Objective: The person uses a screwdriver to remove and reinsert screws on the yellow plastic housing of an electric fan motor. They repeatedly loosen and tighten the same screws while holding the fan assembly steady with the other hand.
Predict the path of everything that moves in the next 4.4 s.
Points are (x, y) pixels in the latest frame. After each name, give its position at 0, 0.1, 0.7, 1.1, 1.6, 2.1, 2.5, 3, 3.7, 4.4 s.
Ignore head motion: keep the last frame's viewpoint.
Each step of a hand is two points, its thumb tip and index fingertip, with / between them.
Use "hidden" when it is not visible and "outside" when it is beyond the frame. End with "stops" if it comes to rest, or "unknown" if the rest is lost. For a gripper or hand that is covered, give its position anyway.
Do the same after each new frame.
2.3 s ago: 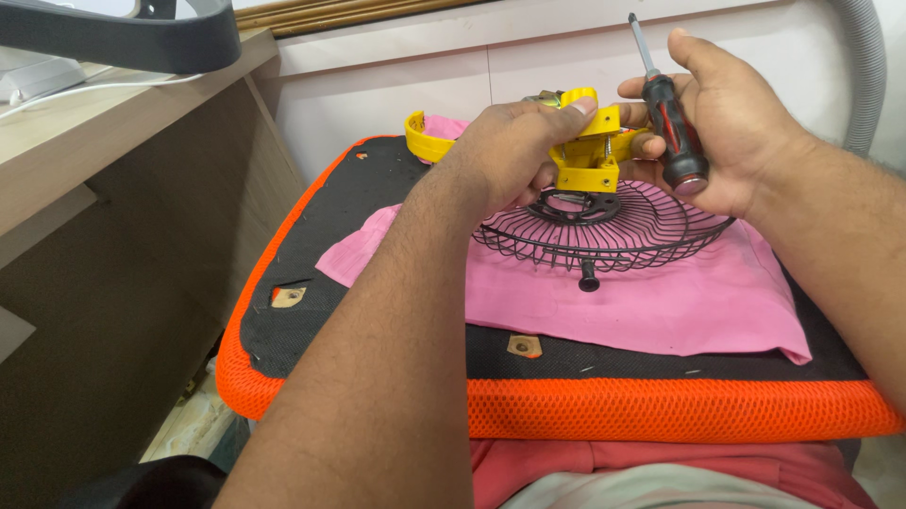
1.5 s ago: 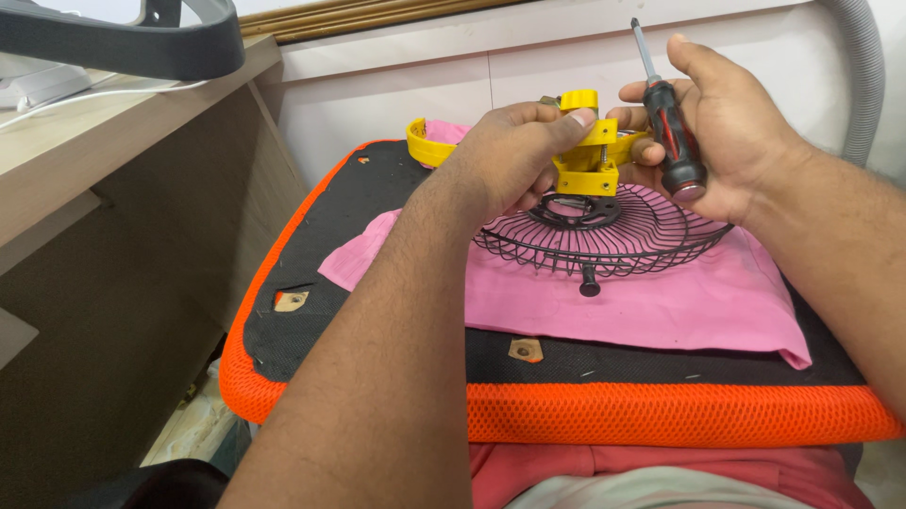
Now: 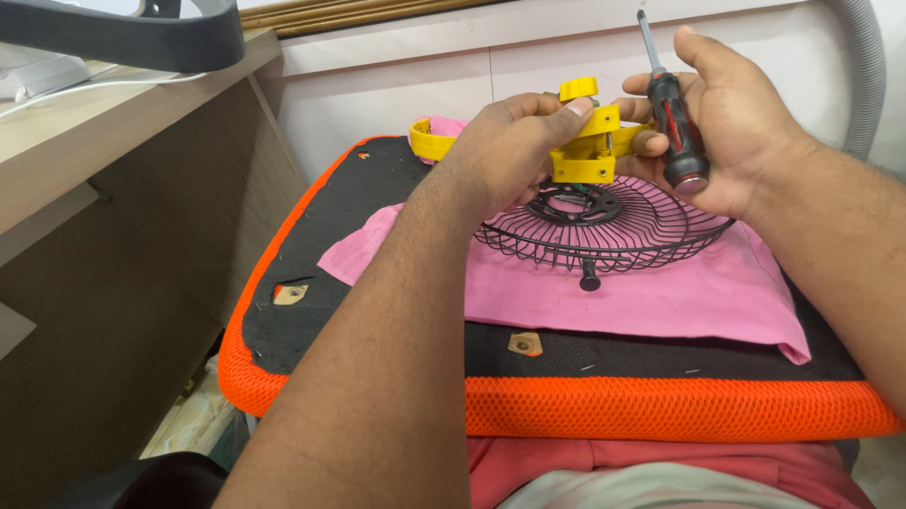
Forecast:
red and black screwdriver: (668, 99) (669, 99) (668, 101) (674, 99) (688, 94) (678, 97) (672, 100) (643, 124) (663, 112) (663, 116)
left hand: (586, 102)/(576, 129) (583, 100)/(573, 123) (581, 109)/(578, 132) (584, 114)/(578, 141) (628, 187)/(558, 98) (575, 198)/(554, 106) (565, 194)/(547, 102) (562, 187)/(539, 100) (574, 174)/(541, 125) (588, 178)/(545, 89)
right hand: (688, 34)/(629, 84) (689, 35)/(629, 85) (690, 35)/(629, 86) (704, 24)/(635, 83) (716, 23)/(650, 78) (691, 35)/(643, 82) (655, 55)/(634, 86) (598, 92)/(594, 112) (609, 69)/(613, 100) (606, 92)/(609, 103)

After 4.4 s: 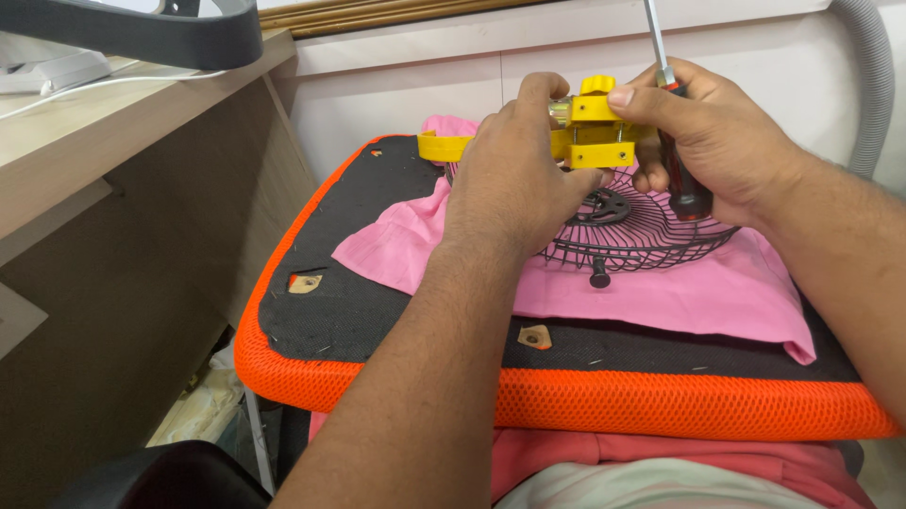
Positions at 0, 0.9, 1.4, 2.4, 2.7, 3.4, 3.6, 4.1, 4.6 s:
red and black screwdriver: (674, 120) (672, 123) (664, 127) (673, 126) (675, 124) (677, 133) (667, 138) (667, 138) (660, 146)
yellow plastic fan bracket with motor: (593, 127) (598, 135) (597, 131) (598, 133) (596, 130) (597, 135) (593, 140) (593, 141) (581, 162)
left hand: (598, 180)/(558, 91) (601, 186)/(579, 102) (596, 182)/(579, 89) (597, 183)/(594, 91) (597, 178)/(589, 84) (598, 188)/(583, 112) (595, 192)/(576, 123) (596, 190)/(574, 115) (595, 204)/(553, 146)
right hand: (619, 96)/(620, 106) (618, 100)/(610, 115) (627, 83)/(599, 117) (632, 100)/(606, 112) (642, 92)/(615, 102) (638, 86)/(607, 113) (630, 100)/(595, 123) (636, 108)/(595, 121) (616, 160)/(604, 145)

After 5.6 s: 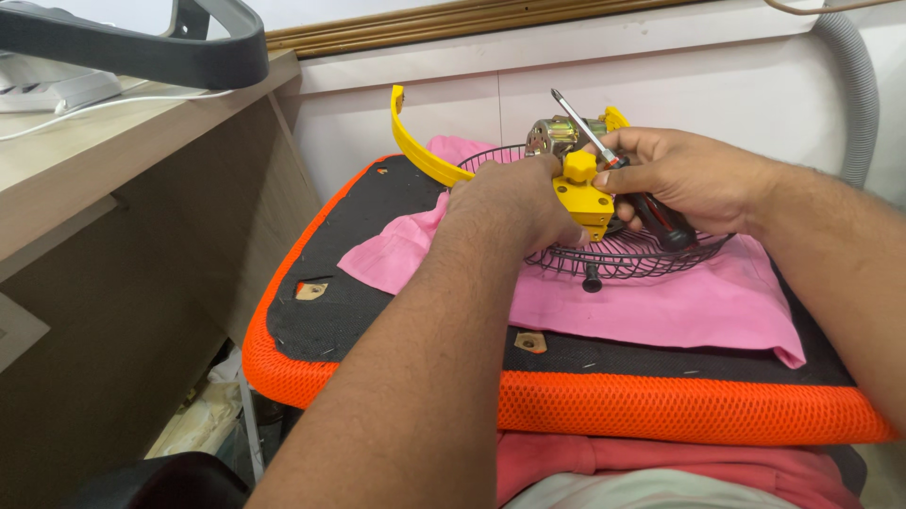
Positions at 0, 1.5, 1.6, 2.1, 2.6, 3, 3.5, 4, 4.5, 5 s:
red and black screwdriver: (623, 180) (623, 107) (611, 127) (614, 134) (624, 105) (655, 92) (648, 101) (689, 73) (678, 88) (659, 138)
left hand: (583, 252)/(552, 173) (592, 247)/(551, 180) (593, 249)/(553, 184) (585, 244)/(549, 182) (582, 245)/(540, 198) (588, 240)/(551, 181) (562, 236)/(542, 192) (591, 239)/(546, 187) (603, 233)/(554, 181) (608, 223)/(552, 178)
right hand: (597, 178)/(579, 171) (610, 121)/outside (601, 141)/(620, 35) (602, 134)/(603, 57) (612, 114)/(607, 80) (643, 84)/(655, 59) (630, 102)/(643, 75) (662, 70)/(691, 48) (659, 74)/(674, 63) (657, 96)/(644, 78)

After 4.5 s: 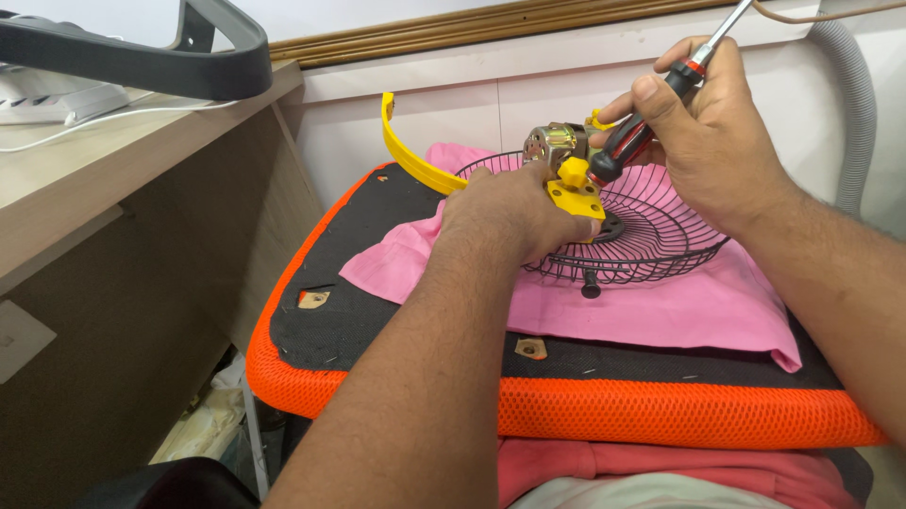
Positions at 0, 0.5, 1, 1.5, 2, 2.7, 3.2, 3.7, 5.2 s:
red and black screwdriver: (670, 93) (653, 141) (619, 157) (705, 68) (679, 68) (666, 81) (648, 74) (672, 76) (689, 83)
right hand: (650, 81)/(665, 69) (650, 101)/(638, 83) (617, 162)/(616, 137) (662, 88)/(645, 117) (636, 102)/(629, 133) (631, 111)/(619, 144) (609, 135)/(599, 155) (612, 132)/(595, 155) (598, 157)/(598, 201)

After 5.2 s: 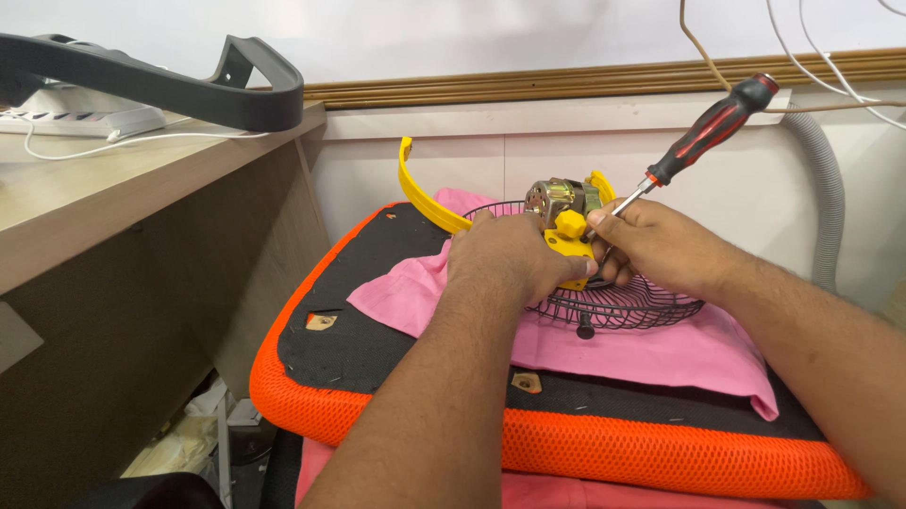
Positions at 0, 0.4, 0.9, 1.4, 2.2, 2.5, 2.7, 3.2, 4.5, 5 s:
left hand: (592, 277)/(540, 242) (592, 277)/(539, 240) (592, 282)/(540, 242) (576, 300)/(538, 245) (579, 301)/(536, 251) (577, 301)/(536, 250) (579, 299)/(537, 251) (577, 301)/(536, 252) stops
right hand: (596, 214)/(594, 253) (594, 214)/(598, 249) (597, 211)/(600, 251) (596, 211)/(598, 251) (603, 211)/(604, 260) (597, 217)/(600, 256) (599, 216)/(603, 257) (597, 224)/(602, 258) (617, 211)/(591, 238) (610, 212)/(598, 248)

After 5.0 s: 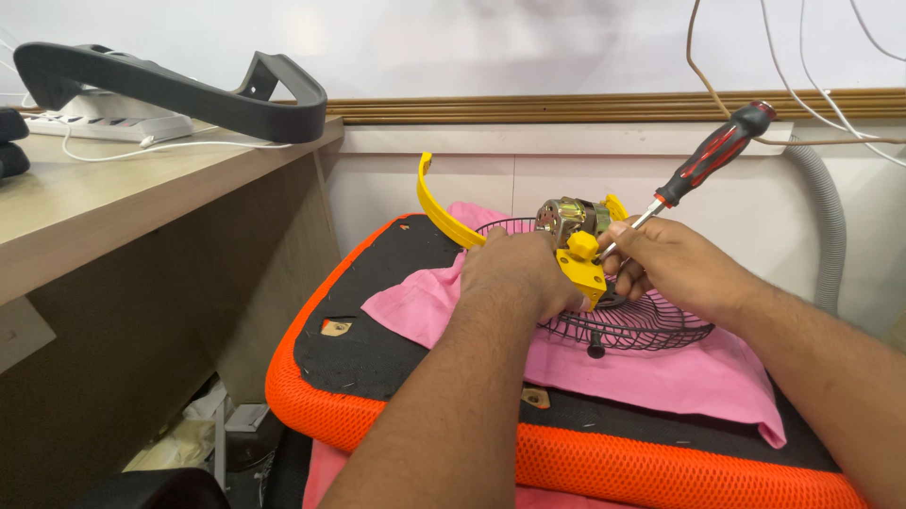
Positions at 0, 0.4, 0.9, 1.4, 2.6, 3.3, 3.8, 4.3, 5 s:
red and black screwdriver: (684, 178) (669, 170) (672, 171) (675, 175) (676, 172) (679, 173) (682, 175) (683, 176) (629, 143)
right hand: (616, 225)/(603, 260) (612, 230)/(607, 261) (614, 229)/(607, 257) (615, 230)/(609, 259) (610, 231)/(610, 262) (611, 231)/(611, 263) (609, 230)/(611, 259) (610, 229)/(610, 260) (588, 208)/(588, 242)

